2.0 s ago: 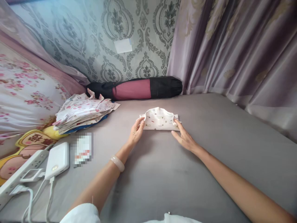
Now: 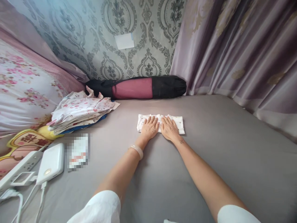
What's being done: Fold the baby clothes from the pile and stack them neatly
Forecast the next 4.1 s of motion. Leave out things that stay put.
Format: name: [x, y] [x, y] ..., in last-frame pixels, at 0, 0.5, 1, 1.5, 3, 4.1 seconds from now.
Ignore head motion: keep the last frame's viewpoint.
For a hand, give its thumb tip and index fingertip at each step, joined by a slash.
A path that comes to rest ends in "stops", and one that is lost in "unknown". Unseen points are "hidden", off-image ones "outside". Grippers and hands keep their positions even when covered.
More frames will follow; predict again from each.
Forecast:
left hand: [158, 123]/[158, 118] [156, 122]/[152, 117] [151, 120]/[147, 116] [147, 120]/[144, 115] [138, 115]/[142, 116] [131, 116]/[135, 117]
right hand: [162, 124]/[161, 118] [165, 124]/[167, 117] [169, 123]/[173, 117] [174, 122]/[178, 116] [154, 121]/[157, 116] [147, 121]/[151, 115]

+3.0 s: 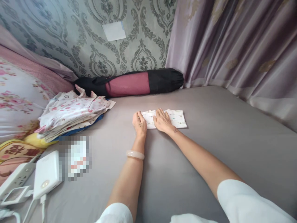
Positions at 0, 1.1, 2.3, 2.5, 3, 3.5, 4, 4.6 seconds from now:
left hand: [139, 112]/[143, 113] [131, 114]/[135, 114] [123, 115]/[128, 114] [124, 114]/[129, 114] [149, 117]/[150, 111] [152, 117]/[152, 112] [157, 120]/[158, 117] [157, 120]/[156, 115]
right hand: [155, 117]/[157, 111] [148, 118]/[151, 111] [136, 120]/[138, 114] [137, 120]/[137, 114] [152, 118]/[152, 112] [157, 116]/[158, 110] [160, 117]/[161, 112] [165, 117]/[167, 111]

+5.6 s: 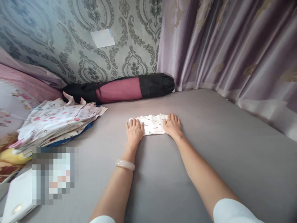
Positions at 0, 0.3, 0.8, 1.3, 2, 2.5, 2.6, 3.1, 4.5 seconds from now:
cream baby shirt with small prints: [154, 125] [154, 124] [154, 125] [154, 125] [155, 114] [157, 132] [157, 135] stops
left hand: [143, 124]/[140, 121] [139, 120]/[138, 121] [139, 123]/[138, 120] [140, 123]/[139, 119] [134, 111]/[135, 107] [135, 135]/[140, 132] [135, 139]/[141, 137] [147, 146]/[147, 142] [154, 132]/[152, 126]
right hand: [165, 120]/[170, 115] [167, 118]/[168, 117] [170, 120]/[168, 118] [169, 118]/[166, 116] [177, 108]/[172, 106] [182, 129]/[175, 129] [183, 133]/[175, 133] [169, 142]/[167, 139] [156, 134]/[153, 125]

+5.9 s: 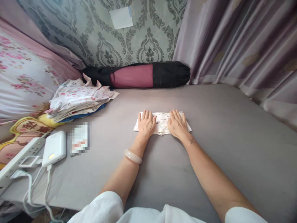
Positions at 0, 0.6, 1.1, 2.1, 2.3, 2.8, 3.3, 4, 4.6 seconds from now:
left hand: [155, 118]/[151, 112] [148, 115]/[143, 110] [145, 116]/[143, 112] [134, 115]/[134, 112] [133, 115]/[135, 111] [133, 115]/[134, 112] [132, 116]/[133, 112] stops
right hand: [170, 119]/[171, 112] [176, 117]/[178, 110] [175, 117]/[177, 110] [164, 119]/[166, 114] [159, 117]/[161, 110] [156, 119]/[159, 112] [150, 120]/[154, 113] [143, 120]/[146, 113] [139, 120]/[141, 113]

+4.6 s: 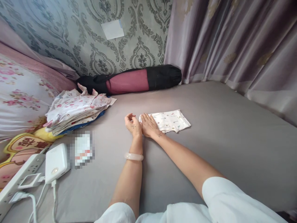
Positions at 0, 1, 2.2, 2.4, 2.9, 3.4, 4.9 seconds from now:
cream baby shirt with small prints: [164, 122] [164, 122] [164, 122] [162, 123] [163, 125] [185, 122] [274, 128]
left hand: [132, 118]/[132, 114] [157, 121]/[159, 117] [145, 119]/[142, 117] [140, 121]/[137, 124] [148, 122]/[142, 124] [170, 111]/[164, 112] [247, 128]/[236, 129]
right hand: [141, 122]/[142, 115] [161, 119]/[161, 113] [183, 112]/[182, 114] [181, 114]/[183, 115] [181, 120]/[180, 117] [201, 118]/[199, 117] unknown

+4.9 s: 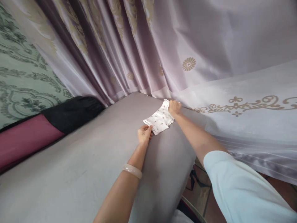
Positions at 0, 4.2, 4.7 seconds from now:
cream baby shirt with small prints: [160, 119] hidden [140, 129]

